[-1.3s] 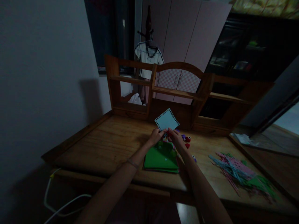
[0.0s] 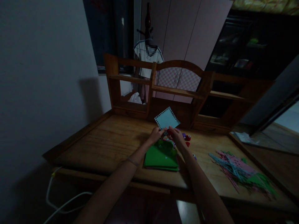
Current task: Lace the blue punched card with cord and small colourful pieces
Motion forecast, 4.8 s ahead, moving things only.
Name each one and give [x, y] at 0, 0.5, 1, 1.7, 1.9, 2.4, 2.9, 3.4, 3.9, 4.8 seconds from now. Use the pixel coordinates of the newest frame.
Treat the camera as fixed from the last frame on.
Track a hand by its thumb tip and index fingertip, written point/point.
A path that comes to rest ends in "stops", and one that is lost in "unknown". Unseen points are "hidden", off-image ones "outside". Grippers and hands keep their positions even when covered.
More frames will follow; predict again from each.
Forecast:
small red lacing piece with cord: hidden hidden hidden hidden [169, 132] [175, 130] [178, 130] [175, 130] [178, 131] [180, 131]
right hand: [171, 127]/[170, 133] [170, 127]/[170, 132] [170, 128]/[169, 132] [169, 129]/[168, 132] [171, 127]/[169, 132] [178, 124]/[173, 130] [181, 125]/[177, 129] [180, 123]/[173, 130] [182, 124]/[174, 131] [183, 124]/[177, 132]

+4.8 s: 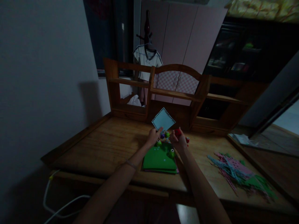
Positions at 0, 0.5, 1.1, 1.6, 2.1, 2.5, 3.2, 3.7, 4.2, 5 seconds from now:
small red lacing piece with cord: [178, 133] [171, 130] [169, 132] [169, 134] [169, 134] [169, 135] hidden hidden hidden [167, 135]
left hand: [163, 128]/[161, 136] [162, 128]/[161, 134] [163, 129]/[163, 132] stops
right hand: [181, 127]/[175, 134] [174, 126]/[173, 134] [170, 129]/[170, 134] [170, 130]/[169, 135] unknown

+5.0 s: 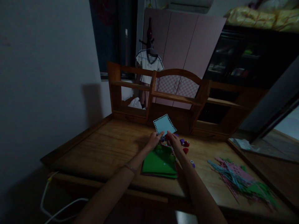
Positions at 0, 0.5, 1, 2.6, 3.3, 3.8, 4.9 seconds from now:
light blue punched card: [164, 125] [164, 126] [164, 124] [161, 123] [161, 124] [165, 133] [170, 132]
left hand: [164, 132]/[164, 136] [165, 133]/[165, 136] [164, 132]/[164, 135] [163, 131]/[162, 136] [165, 133]/[164, 134] [160, 129]/[162, 131] [166, 135]/[166, 134]

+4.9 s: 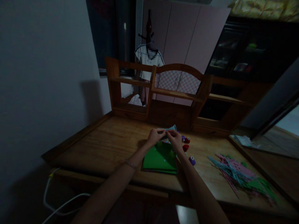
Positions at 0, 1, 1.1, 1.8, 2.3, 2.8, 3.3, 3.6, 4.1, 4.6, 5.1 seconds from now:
light blue punched card: [171, 129] [169, 129] [169, 128] [168, 127] [173, 120] [171, 120] [169, 120] [168, 120] stops
left hand: [166, 132]/[166, 131] [165, 130]/[165, 130] [165, 130]/[165, 129] [168, 133]/[170, 130] [156, 122]/[158, 123] [165, 129]/[164, 131] stops
right hand: [167, 132]/[166, 132] [168, 132]/[167, 132] [171, 131]/[170, 131] [172, 129]/[170, 138] [178, 127]/[175, 136] [177, 128]/[175, 137] [176, 128]/[176, 134] stops

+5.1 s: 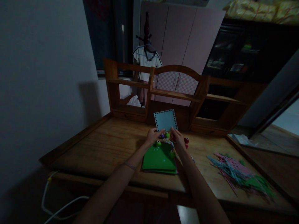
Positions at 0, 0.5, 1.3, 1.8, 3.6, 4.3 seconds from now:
light blue punched card: [165, 121] [165, 121] [166, 121] [164, 122] [150, 121] [150, 120]
left hand: [165, 130]/[164, 131] [165, 130]/[164, 130] [164, 130]/[164, 130] [162, 127]/[163, 130] [154, 125]/[156, 130] [154, 125]/[156, 131]
right hand: [173, 129]/[174, 136] [173, 129]/[173, 135] [173, 129]/[174, 136] [172, 130]/[173, 136] [170, 131]/[166, 133] [171, 130]/[169, 132]

